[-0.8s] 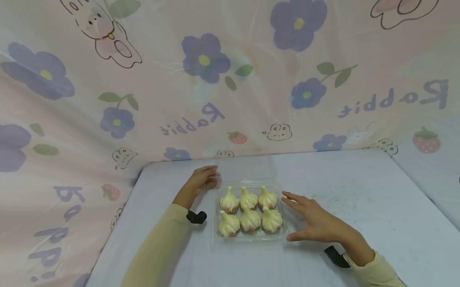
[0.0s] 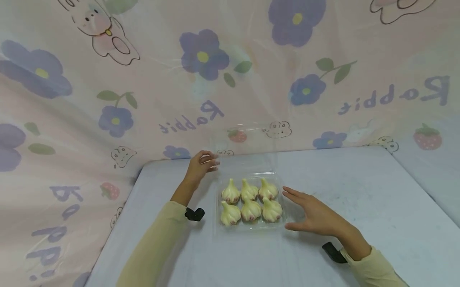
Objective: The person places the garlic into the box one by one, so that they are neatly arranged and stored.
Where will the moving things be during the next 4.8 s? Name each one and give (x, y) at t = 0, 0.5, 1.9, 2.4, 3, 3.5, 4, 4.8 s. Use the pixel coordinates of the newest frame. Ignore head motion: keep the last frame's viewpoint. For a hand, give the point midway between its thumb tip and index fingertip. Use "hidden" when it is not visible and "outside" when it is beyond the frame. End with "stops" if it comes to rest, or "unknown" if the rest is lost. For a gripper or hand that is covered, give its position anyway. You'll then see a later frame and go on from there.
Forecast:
clear plastic clamshell box of garlic: (250, 199) (249, 186) stops
left hand: (216, 158) (217, 153) (213, 169) (216, 190) (216, 198) stops
right hand: (286, 210) (285, 199) (295, 162) (293, 179) (291, 187) stops

